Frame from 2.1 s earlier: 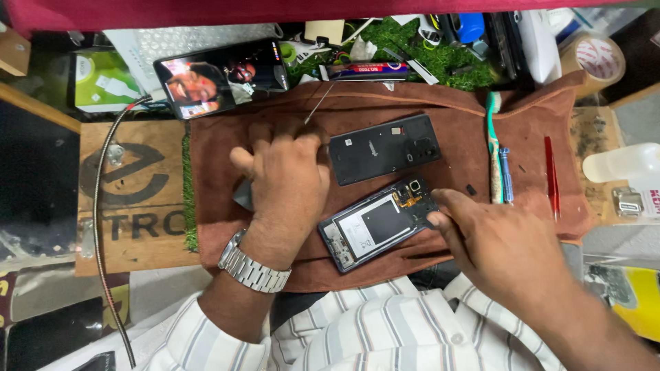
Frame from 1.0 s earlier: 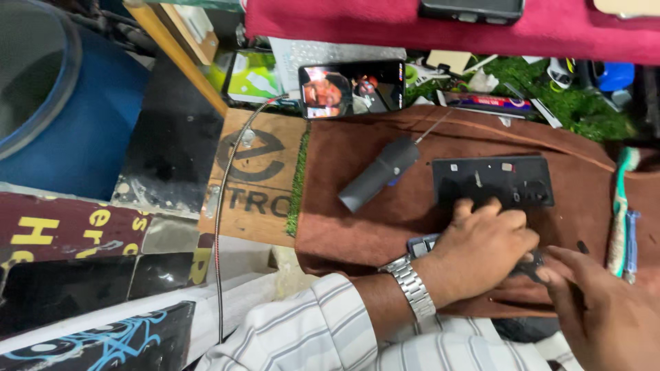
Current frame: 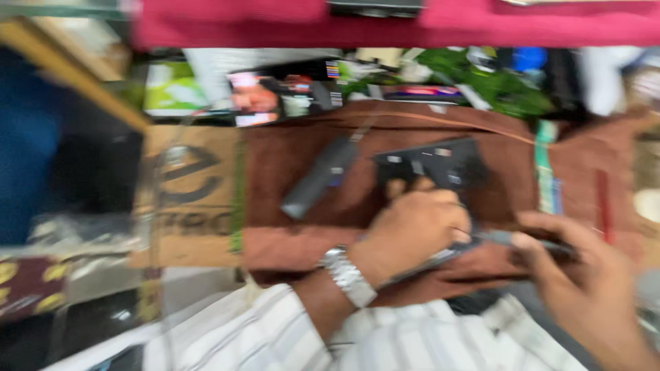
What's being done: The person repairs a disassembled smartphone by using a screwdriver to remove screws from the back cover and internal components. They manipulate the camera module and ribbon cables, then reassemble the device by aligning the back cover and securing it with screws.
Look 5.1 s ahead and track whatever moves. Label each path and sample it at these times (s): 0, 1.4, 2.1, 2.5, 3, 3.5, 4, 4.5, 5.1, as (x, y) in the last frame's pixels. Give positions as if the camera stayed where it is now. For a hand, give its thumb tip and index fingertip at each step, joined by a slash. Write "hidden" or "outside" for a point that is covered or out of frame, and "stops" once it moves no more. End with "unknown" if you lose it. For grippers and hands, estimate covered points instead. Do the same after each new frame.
gray precision screwdriver: (521, 241) hidden (505, 210) (504, 209) (511, 207) (517, 205) (513, 203) (497, 198) (476, 194)
opened smartphone with exposed battery: (433, 253) (424, 251) (419, 244) (419, 244) (422, 243) (428, 250) (427, 247) (422, 248) (415, 243)
left hand: (462, 237)/(459, 238) (464, 224)/(461, 196) (385, 203)/(388, 195) (377, 201)/(381, 208) (440, 205)/(428, 199) (460, 208)/(453, 205) (459, 210)/(454, 207) (465, 239)/(463, 201) (367, 181)/(371, 168)
right hand: (524, 247)/(524, 226) (493, 220)/(490, 196) (498, 217)/(491, 171) (493, 210)/(493, 181) (486, 212)/(483, 189) (510, 204)/(509, 180) (505, 207)/(506, 175) (505, 210)/(491, 182) (485, 194)/(487, 169)

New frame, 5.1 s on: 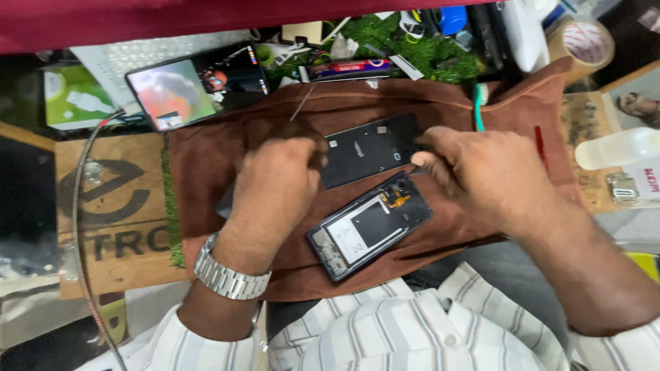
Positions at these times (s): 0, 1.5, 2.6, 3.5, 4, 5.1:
gray precision screwdriver: (423, 167) hidden (454, 185) (456, 205) hidden (450, 207)
left hand: (312, 169)/(315, 155) (385, 184)/(380, 181) (406, 201)/(398, 196) (425, 230)/(420, 217) (416, 210)/(411, 190) (210, 152)/(167, 103)
right hand: (430, 166)/(430, 140) (413, 165)/(423, 137) (450, 182)/(453, 165) (462, 219)/(451, 196) (435, 213)/(438, 184) (456, 211)/(453, 179)

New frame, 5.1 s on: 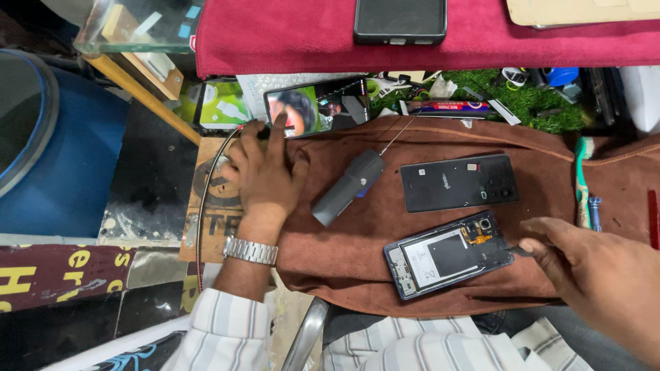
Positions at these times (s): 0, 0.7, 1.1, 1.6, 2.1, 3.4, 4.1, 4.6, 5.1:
smartphone with charging cable: (317, 107) (317, 107) (317, 107) (325, 102) (321, 102) (315, 108) (317, 102) (316, 109) (359, 116)
left hand: (305, 164)/(282, 120) (305, 160)/(272, 130) (305, 159)/(270, 115) (325, 134)/(318, 67) (327, 137)/(309, 73) (289, 150)/(261, 111) (333, 120)/(265, 82) (326, 137)/(288, 87) (393, 134)/(403, 76)
right hand: (533, 255)/(533, 224) (528, 259)/(520, 215) (531, 257)/(517, 218) (524, 260)/(513, 222) (528, 261)/(518, 221) (517, 267)/(522, 229) (508, 268)/(515, 228) (513, 271)/(513, 230) (539, 298)/(534, 253)

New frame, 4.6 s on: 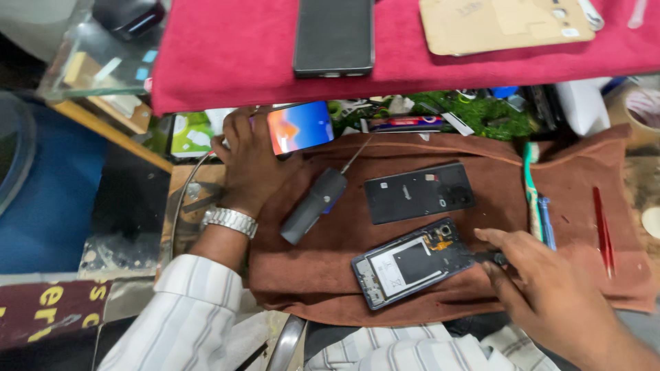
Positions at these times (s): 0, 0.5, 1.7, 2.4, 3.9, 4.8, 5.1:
gray precision screwdriver: (490, 257) hidden (500, 257) (501, 258) (502, 259) (511, 261) (514, 262)
smartphone with charging cable: (286, 130) (319, 134) (290, 129) stops
left hand: (300, 155)/(259, 111) (364, 148)/(368, 93) (245, 157)/(235, 120) (248, 149)/(236, 123) (291, 156)/(258, 113) (266, 149)/(267, 127) (256, 167)/(259, 152)
right hand: (482, 271)/(479, 231) (505, 295)/(495, 252) (495, 269)/(492, 235) (494, 268)/(494, 235) (491, 269)/(494, 236) (492, 259)/(500, 243) (494, 260)/(505, 244)

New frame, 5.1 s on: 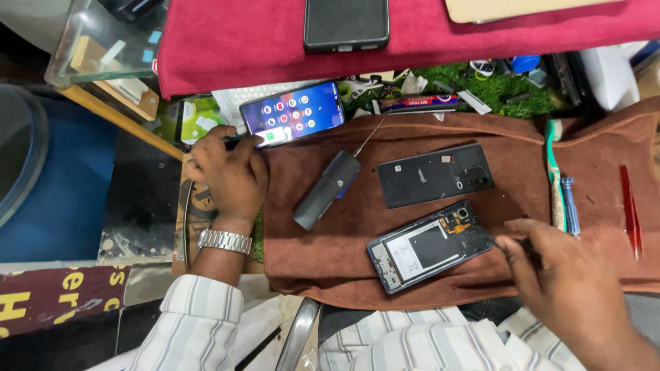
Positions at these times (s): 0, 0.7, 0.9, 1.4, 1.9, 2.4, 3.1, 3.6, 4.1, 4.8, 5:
gray precision screwdriver: (524, 245) (521, 243) (521, 244) (524, 243) (521, 243) (521, 245) (511, 243) hidden hidden (548, 228) (551, 222)
left hand: (258, 154)/(261, 138) (304, 144)/(306, 118) (286, 143)/(284, 126) (286, 156)/(292, 140) (286, 150)/(292, 120) (308, 142)/(299, 76) (302, 133)/(289, 91) (310, 141)/(293, 84) (417, 171)/(415, 164) (467, 191)/(454, 195) (489, 211)/(478, 206)
right hand: (502, 244)/(514, 227) (501, 240)/(515, 222) (500, 241)/(512, 222) (502, 240)/(517, 223) (503, 240)/(515, 223) (499, 244)/(512, 221) (508, 255)/(502, 215) (497, 249)/(496, 224) (497, 248)/(498, 221) (555, 225)/(557, 209) (560, 217)/(562, 204)

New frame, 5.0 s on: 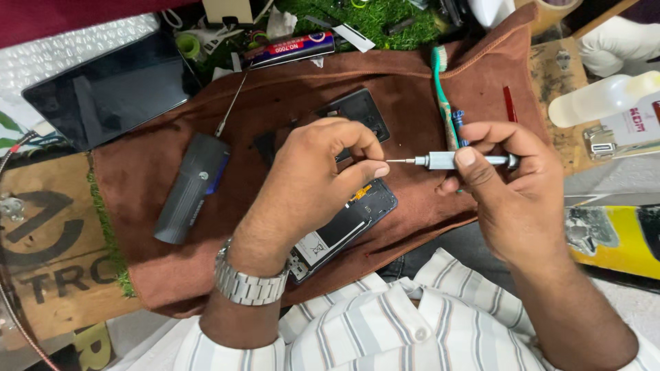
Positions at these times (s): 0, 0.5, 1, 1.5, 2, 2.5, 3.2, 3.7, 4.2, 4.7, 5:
gray precision screwdriver: (454, 161) (404, 186) (368, 232) (407, 217) hidden hidden hidden hidden (424, 157) (410, 151) (410, 151)
opened smartphone with exposed battery: (332, 222) (332, 222) (338, 235) (342, 243) (324, 225) stops
left hand: (387, 165)/(375, 161) (339, 199)/(339, 193) (331, 235)/(341, 221) (371, 209)/(389, 210) (344, 155)/(353, 144) (290, 122)/(293, 117) (309, 133)/(314, 137) (313, 133)/(313, 136) (321, 146)/(330, 137) (369, 181)/(369, 157) (369, 176)/(374, 141)
right hand: (461, 154)/(462, 139) (402, 193)/(403, 163) (375, 242)/(354, 217) (420, 229)/(406, 205) (405, 225)/(395, 177) (405, 220)/(400, 179) (405, 219)/(397, 168) (403, 222)/(393, 184) (419, 162)/(431, 149) (382, 194)/(383, 179) (383, 194)/(386, 183)

